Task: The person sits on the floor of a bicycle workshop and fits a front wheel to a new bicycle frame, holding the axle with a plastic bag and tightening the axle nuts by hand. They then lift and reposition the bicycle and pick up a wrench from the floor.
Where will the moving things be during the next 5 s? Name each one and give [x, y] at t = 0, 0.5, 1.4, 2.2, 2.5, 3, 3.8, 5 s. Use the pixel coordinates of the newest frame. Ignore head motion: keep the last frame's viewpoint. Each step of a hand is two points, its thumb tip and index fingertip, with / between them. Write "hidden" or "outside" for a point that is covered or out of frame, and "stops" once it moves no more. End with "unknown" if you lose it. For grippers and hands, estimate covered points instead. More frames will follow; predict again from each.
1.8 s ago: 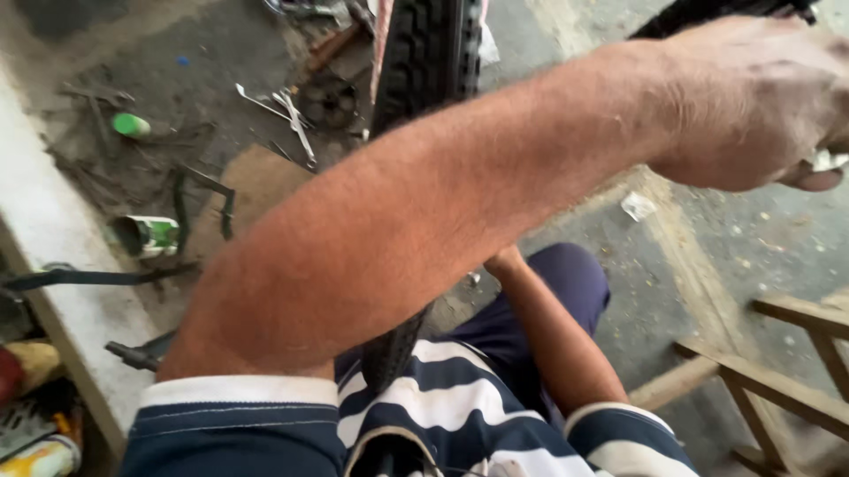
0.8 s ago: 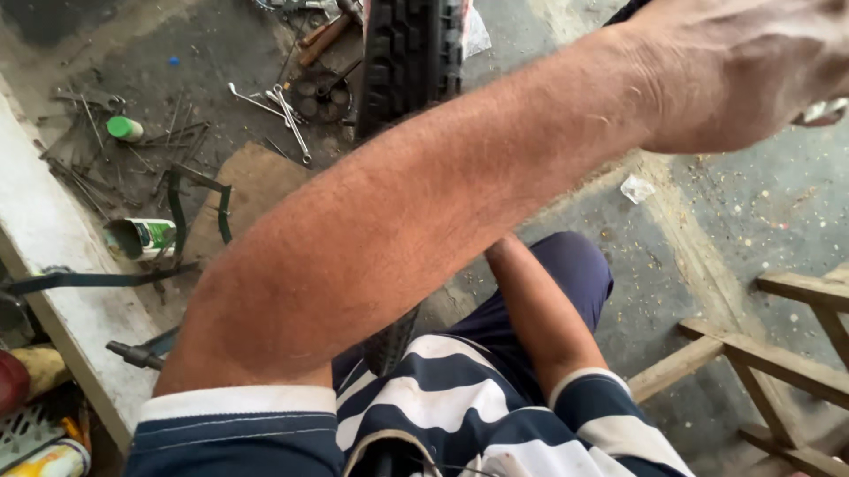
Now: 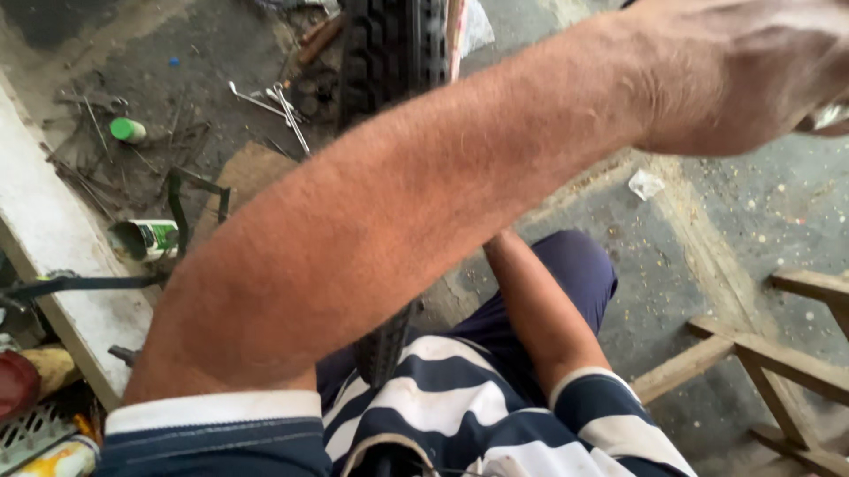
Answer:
pink and white bicycle: [395, 60] [402, 68] outside outside outside outside outside [420, 32]
plastic-wrapped kickstand: [828, 119] [808, 119] [775, 119] [748, 121] [757, 123] [752, 107] [755, 118] hidden
left hand: [835, 80]/[806, 109] [812, 67]/[769, 95] [737, 65]/[843, 77] [730, 72]/[813, 86] [737, 78]/[836, 83] [742, 56]/[838, 74] [739, 76]/[828, 80] [823, 88]/[794, 90]
right hand: [428, 171]/[431, 146] [439, 174]/[443, 145] [430, 154]/[437, 119] [463, 140]/[444, 124] [429, 153]/[449, 95] [433, 153]/[445, 132] [440, 142]/[458, 111] [433, 160]/[445, 147]

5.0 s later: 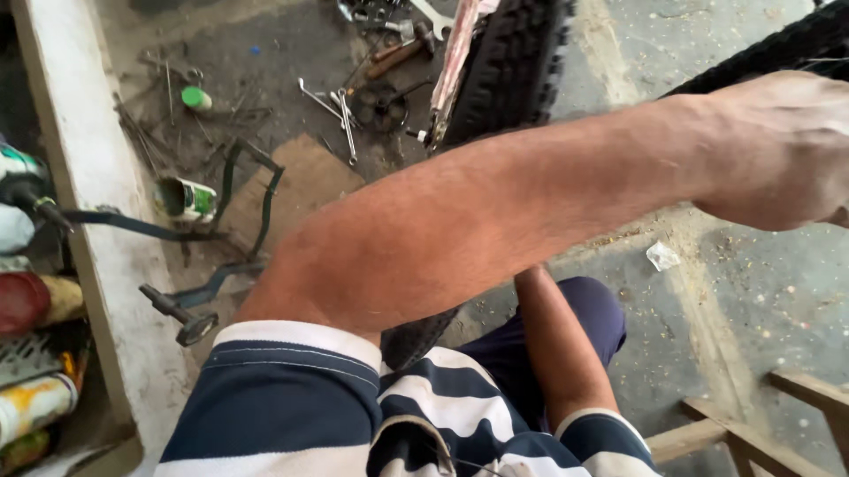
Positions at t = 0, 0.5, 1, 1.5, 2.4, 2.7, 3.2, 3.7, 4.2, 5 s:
pink and white bicycle: [501, 73] [489, 79] [464, 179] [476, 150] [467, 142] [464, 133] [485, 101] [470, 85] outside [456, 54]
plastic-wrapped kickstand: hidden [828, 213] [672, 178] stops
steel ring spanner: hidden hidden [502, 288] [477, 235] [468, 242] [458, 238] [480, 255] [504, 273] [504, 273] hidden
small metal socket wrench: hidden hidden hidden hidden hidden hidden hidden [467, 246] [459, 303] outside
left hand: outside/[827, 189] [821, 187]/[827, 209] [527, 59]/[492, 24] [370, 361]/[352, 254] [442, 298]/[386, 185] [426, 304]/[366, 191] [420, 294]/[366, 188] [415, 300]/[347, 199] [441, 245]/[397, 131] [222, 429]/[233, 332]
right hand: [482, 185]/[493, 177] [492, 168]/[496, 182] [500, 212]/[491, 235] [466, 225]/[479, 237] [459, 239]/[470, 247] [449, 241]/[460, 245] [459, 253]/[468, 242] [454, 245]/[472, 241] [448, 293]/[456, 288] outside

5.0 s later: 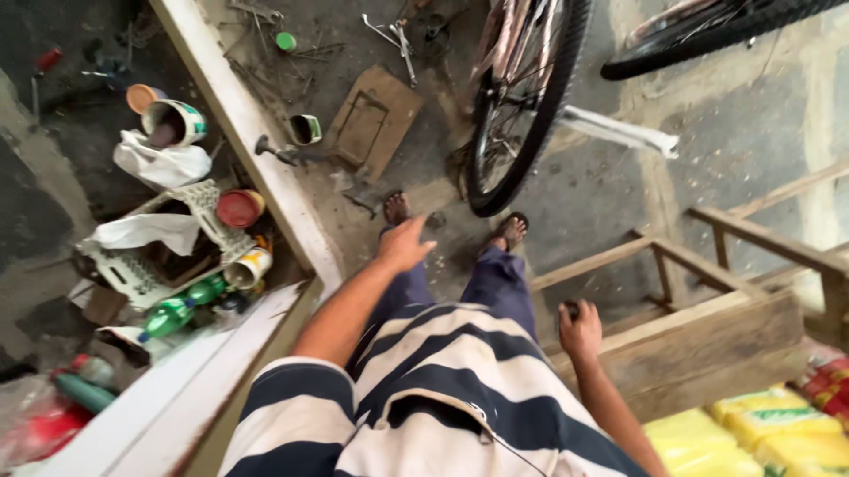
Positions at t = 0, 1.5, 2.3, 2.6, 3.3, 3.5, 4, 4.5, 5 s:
pink and white bicycle: [524, 73] [526, 13] [531, 16] [535, 11] outside outside [542, 2] outside outside
wheel truing stand with wooden base: [356, 139] [354, 145] [383, 235] [408, 272] [416, 287] [412, 272] stops
left hand: [436, 244]/[425, 210] [353, 168]/[349, 182] [393, 244]/[382, 258] [417, 302]/[415, 306] [422, 292]/[423, 299] [393, 271]/[373, 278] [354, 242]/[347, 241] [228, 140]/[207, 132] [282, 61]/[270, 40]
right hand: [561, 303]/[568, 301] [565, 112]/[593, 74] [571, 42]/[585, 8] [583, 17]/outside [541, 88]/[553, 59] [528, 102]/[536, 71] [521, 116]/[530, 78] [502, 136]/[523, 101] [521, 95]/[563, 85]

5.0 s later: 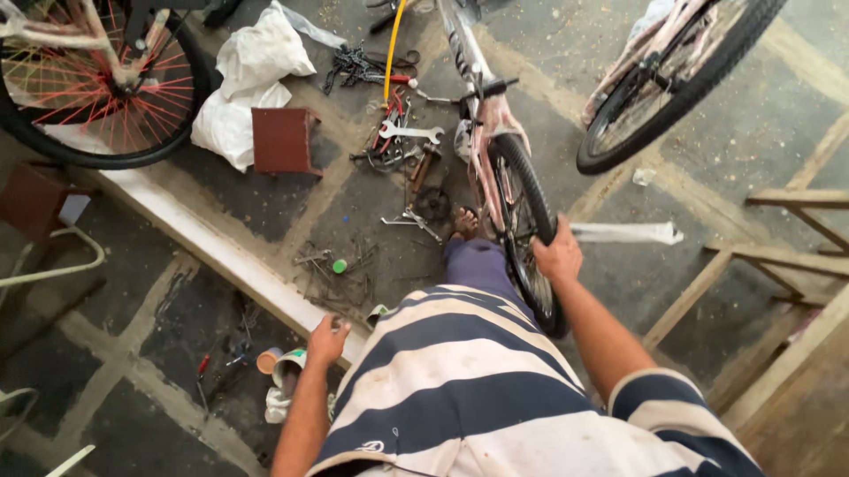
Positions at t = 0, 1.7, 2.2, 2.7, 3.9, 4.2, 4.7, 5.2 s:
plastic-wrapped kickstand: [313, 29] [313, 29] hidden hidden [321, 154] [353, 291] [474, 459] [651, 447]
small metal socket wrench: hidden hidden [401, 95] [402, 90] hidden hidden [456, 461] [650, 475]
left hand: [357, 317]/[342, 305] [299, 91]/[296, 85] unknown
right hand: [532, 238]/[559, 212] [370, 131]/[386, 129] [390, 87]/[401, 87] [395, 85]/[400, 88] [316, 175]/[338, 155] [356, 273]/[375, 270] [474, 440]/[476, 442] [666, 443]/[684, 446]

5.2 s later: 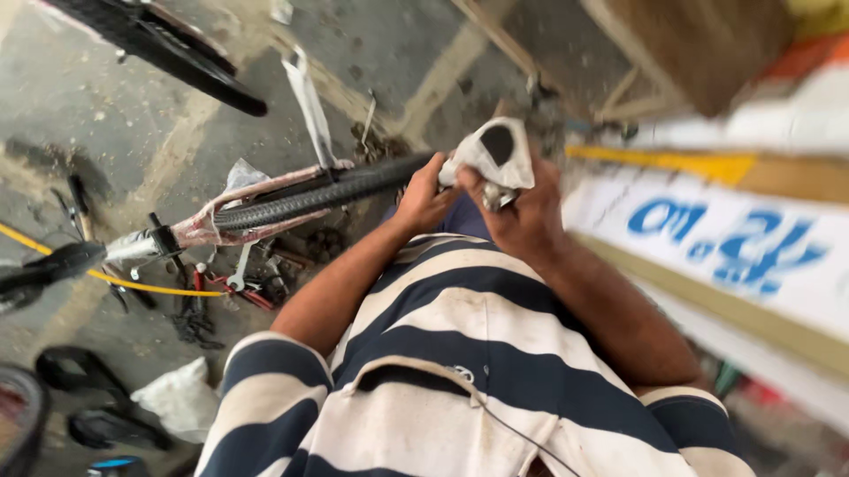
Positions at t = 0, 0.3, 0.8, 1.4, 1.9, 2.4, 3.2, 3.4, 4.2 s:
plastic-wrapped kickstand: [488, 156] [406, 66] outside outside outside outside [88, 52] outside outside
small metal socket wrench: [496, 197] [460, 59] outside outside outside outside [178, 15] [174, 16] [135, 20]
left hand: [462, 187]/[450, 168] [403, 118]/[377, 110] outside outside [43, 8]/[80, 26] [41, 15]/[73, 15] outside/[33, 43] outside/[20, 43] outside/[44, 42]
right hand: [462, 172]/[466, 150] [389, 92]/[384, 62] outside outside outside outside/[245, 4] [136, 15]/[156, 27] [126, 21]/[147, 26] [136, 23]/[134, 20]

